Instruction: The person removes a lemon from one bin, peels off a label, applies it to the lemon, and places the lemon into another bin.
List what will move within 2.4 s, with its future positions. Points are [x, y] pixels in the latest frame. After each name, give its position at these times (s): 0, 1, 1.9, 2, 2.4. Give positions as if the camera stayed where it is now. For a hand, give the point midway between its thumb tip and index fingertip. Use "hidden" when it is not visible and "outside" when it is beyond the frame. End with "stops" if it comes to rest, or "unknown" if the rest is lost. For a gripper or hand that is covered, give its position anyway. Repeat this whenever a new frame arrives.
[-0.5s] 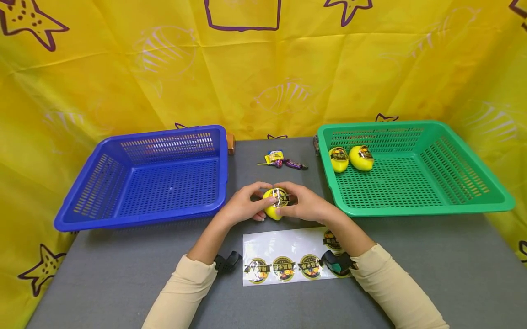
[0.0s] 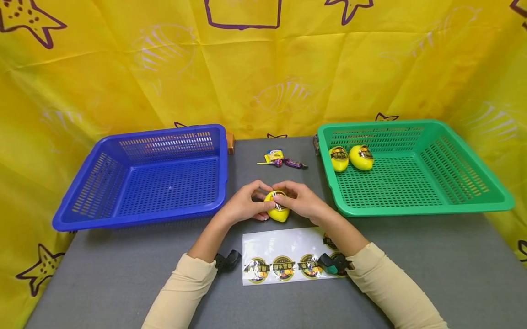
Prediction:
yellow lemon with label: [278, 206] [276, 206] [292, 187] [309, 164] [381, 135]
right hand: [270, 194] [279, 193] [287, 186] [304, 165] [372, 131]

